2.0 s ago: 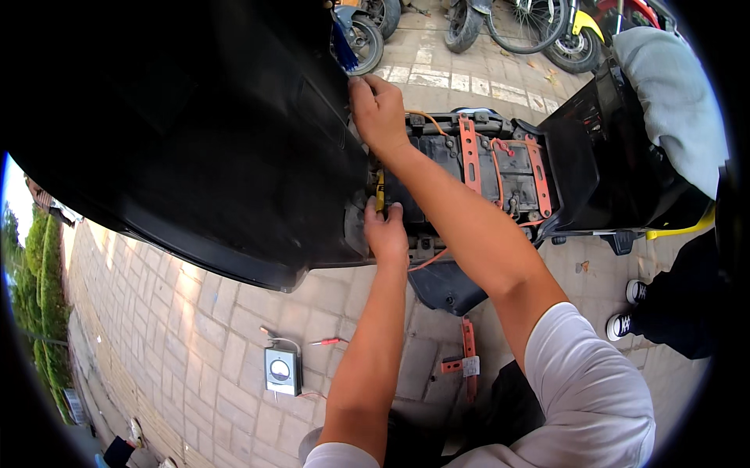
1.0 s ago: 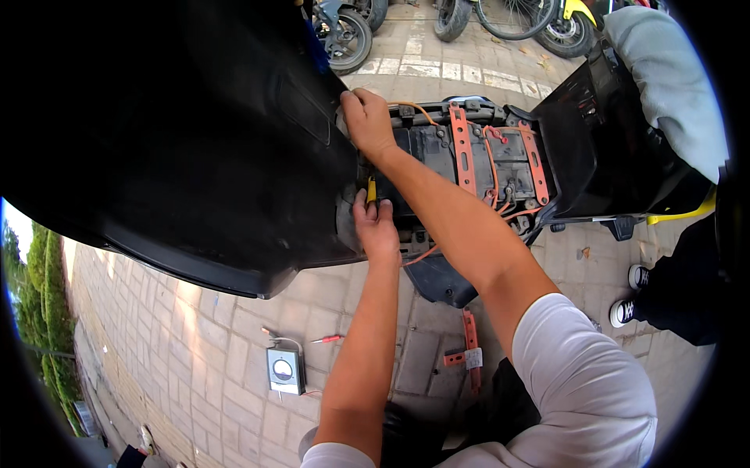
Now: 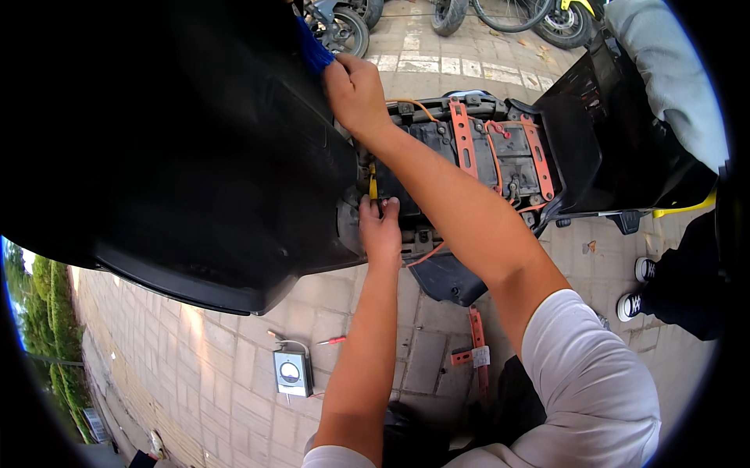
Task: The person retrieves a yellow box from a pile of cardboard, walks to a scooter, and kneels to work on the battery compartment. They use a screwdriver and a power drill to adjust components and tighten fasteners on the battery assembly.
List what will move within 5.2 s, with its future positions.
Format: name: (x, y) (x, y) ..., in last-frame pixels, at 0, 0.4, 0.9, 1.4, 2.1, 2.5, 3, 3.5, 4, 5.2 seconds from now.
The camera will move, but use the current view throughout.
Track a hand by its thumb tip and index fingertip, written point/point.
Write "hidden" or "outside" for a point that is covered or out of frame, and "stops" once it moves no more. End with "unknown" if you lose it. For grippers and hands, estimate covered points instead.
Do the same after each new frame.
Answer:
left hand: (394, 199)/(369, 194) (399, 198)/(372, 198) (405, 189)/(384, 189) (402, 193)/(392, 184) (407, 199)/(385, 189) (403, 198)/(383, 187) (410, 197)/(380, 187) (409, 193)/(381, 186) (401, 193)/(388, 179) (416, 197)/(387, 186)
right hand: (329, 72)/(331, 89) (339, 86)/(340, 103) (368, 98)/(367, 123) (361, 133)/(369, 151) (356, 73)/(358, 96) (348, 73)/(351, 96) (355, 100)/(358, 117) (361, 87)/(364, 107) (344, 131)/(350, 146) (476, 68)/(483, 101)

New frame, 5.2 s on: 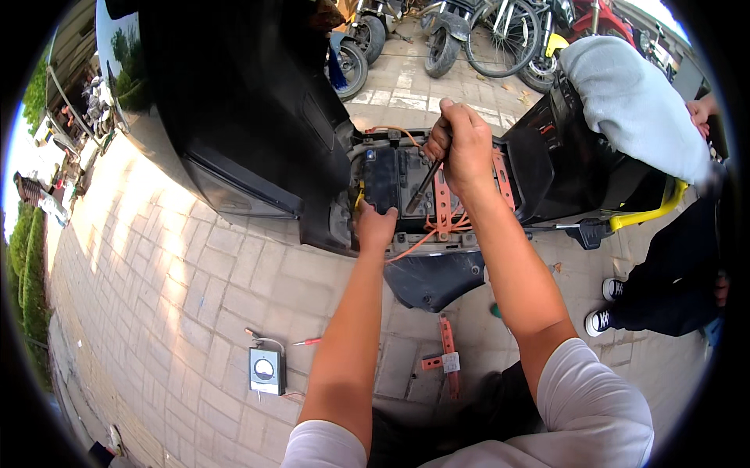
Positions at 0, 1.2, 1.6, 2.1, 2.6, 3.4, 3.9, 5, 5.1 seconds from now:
metal socket wrench: (427, 181) (541, 349) (526, 352) stops
screwdriver with green ball handle: (496, 310) (496, 310) (496, 310) (496, 310) (496, 310) (496, 310) (495, 302) (496, 304) (494, 291)
left hand: (393, 209)/(369, 200) (408, 203)/(378, 189) (393, 202)/(362, 187) (392, 207)/(359, 189) (394, 224)/(378, 196) (387, 278)/(387, 275) (367, 303)/(365, 293) (419, 301)/(419, 300) (421, 292)/(422, 292)
right hand: (444, 99)/(447, 122) (533, 323)/(533, 319) (522, 336)/(529, 328) (505, 331)/(506, 328) (539, 341)/(541, 340) (497, 332)/(506, 314) (492, 334)/(495, 317) (489, 319)/(485, 293) (491, 308)/(485, 280)

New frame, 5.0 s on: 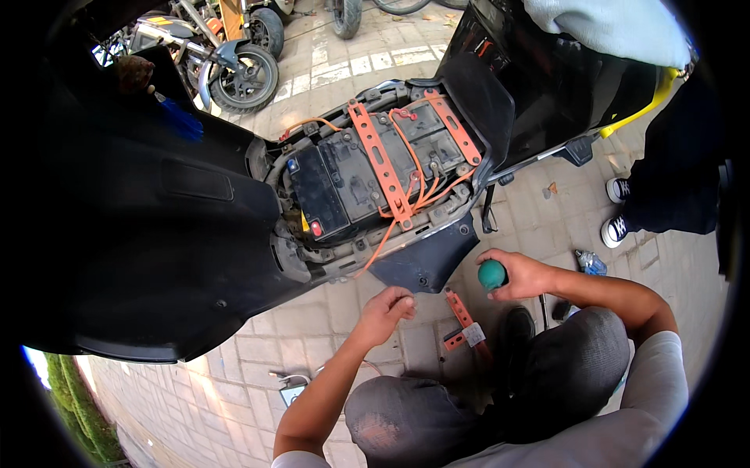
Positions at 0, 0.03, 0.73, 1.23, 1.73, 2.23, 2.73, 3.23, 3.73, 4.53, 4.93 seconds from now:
screwdriver with green ball handle: (491, 275) (483, 263) (316, 79) (306, 89) (359, 59) (384, 50) (321, 126) (311, 139) (304, 149) (277, 147) (293, 138)
orange wire with red terminal cap: (311, 121) (311, 121) (311, 121) (311, 121) (311, 121) (304, 123) (292, 148) (307, 141) (322, 134) (324, 134) hidden
left hand: (407, 299)/(407, 296) (404, 292)/(405, 290) (274, 172)/(290, 161) (276, 160)/(296, 151) (297, 133)/(309, 144) (279, 133)/(275, 131) (287, 180)/(285, 162) (310, 180)/(311, 168) (301, 175)/(300, 168) (307, 175)/(298, 163) (313, 165)/(296, 158)
right hand: (489, 294)/(475, 266) (486, 283)/(468, 254) (289, 100)/(298, 88) (290, 137)/(283, 129) (339, 97)/(340, 102) (356, 83)/(356, 89) (296, 155)/(295, 154) (302, 172)/(301, 165) (297, 173)/(298, 166) (286, 166)/(283, 156) (295, 161)/(298, 155)

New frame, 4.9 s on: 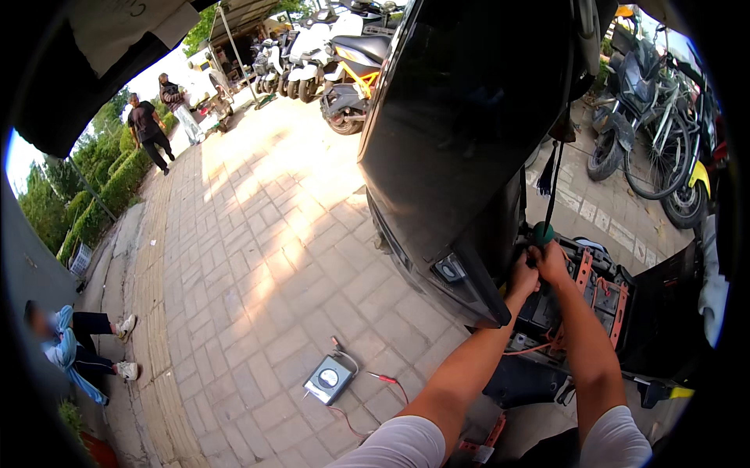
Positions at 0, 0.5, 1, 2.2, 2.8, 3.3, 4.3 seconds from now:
screwdriver with green ball handle: (543, 234) (545, 232) (537, 227) (530, 221) (580, 257) (575, 256) (554, 248)
orange wire with ring terminal: (530, 349) (530, 349) (530, 349) (530, 349) (530, 349) (530, 349) (494, 347)
left hand: (535, 262)/(527, 245) (545, 339)/(532, 345) (425, 412)/(423, 407) (482, 350)/(484, 348) (517, 284)/(532, 289) (521, 283)/(532, 284) (465, 332)/(461, 344)
right hand: (531, 249)/(535, 247) (532, 246)/(536, 247) (527, 243)/(530, 237) (521, 239)/(525, 238) (551, 278)/(542, 281) (552, 283)/(542, 286) (537, 283)/(535, 282)

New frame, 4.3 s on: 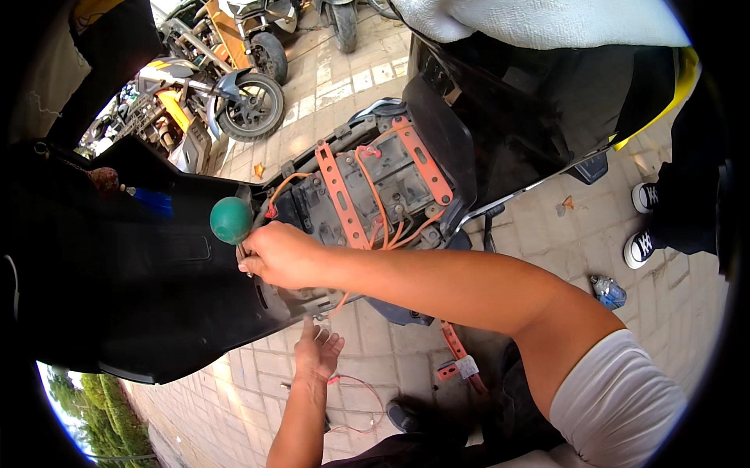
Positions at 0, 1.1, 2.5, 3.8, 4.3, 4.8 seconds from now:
screwdriver with green ball handle: (232, 222) (291, 274) (285, 257) (269, 267) (274, 265) (276, 269)
left hand: (304, 318)/(318, 326) (297, 277)/(293, 260) (282, 293)/(260, 274) (272, 261)/(252, 250) (277, 266)/(260, 253) (272, 280)/(265, 253)
right hand: (245, 268)/(252, 264) (287, 279)/(281, 271) (294, 269)/(293, 263) (291, 271)/(288, 262) (290, 274)/(287, 264) (294, 276)/(293, 271)

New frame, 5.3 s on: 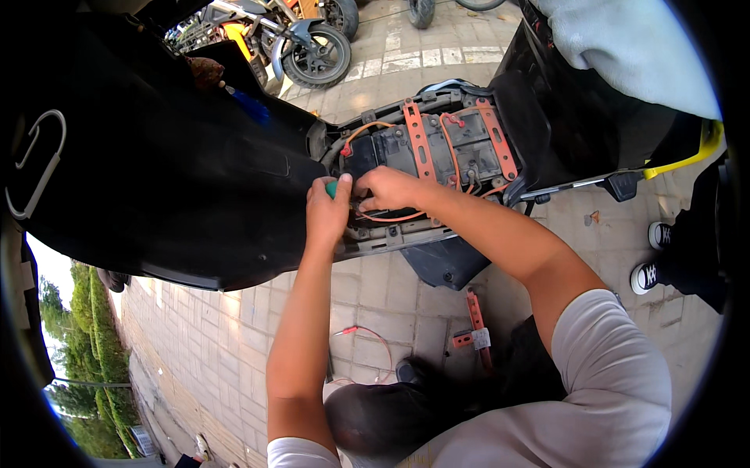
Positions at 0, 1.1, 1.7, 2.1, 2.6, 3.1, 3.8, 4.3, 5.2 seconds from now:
screwdriver with green ball handle: (333, 188) (327, 196) (330, 118) (345, 126) (335, 132) (322, 128) (331, 134) (334, 132) (376, 362)
orange wire with ring terminal: (393, 219) (368, 220) (391, 218) stops
left hand: (345, 180)/(333, 183) (340, 180)/(336, 183) (344, 109)/(335, 105) (343, 110)/(337, 112) (326, 119)/(319, 125) (329, 109)/(326, 117) (322, 117)/(319, 120) (328, 111)/(326, 113) (407, 337)/(405, 327)
right hand: (364, 213)/(361, 199) (381, 230)/(377, 216) (340, 147)/(339, 141) (345, 145)/(343, 140) (343, 148)/(340, 141) (340, 150)/(339, 144) (369, 111)/(374, 103) (374, 78)/(375, 72) (482, 340)/(483, 338)

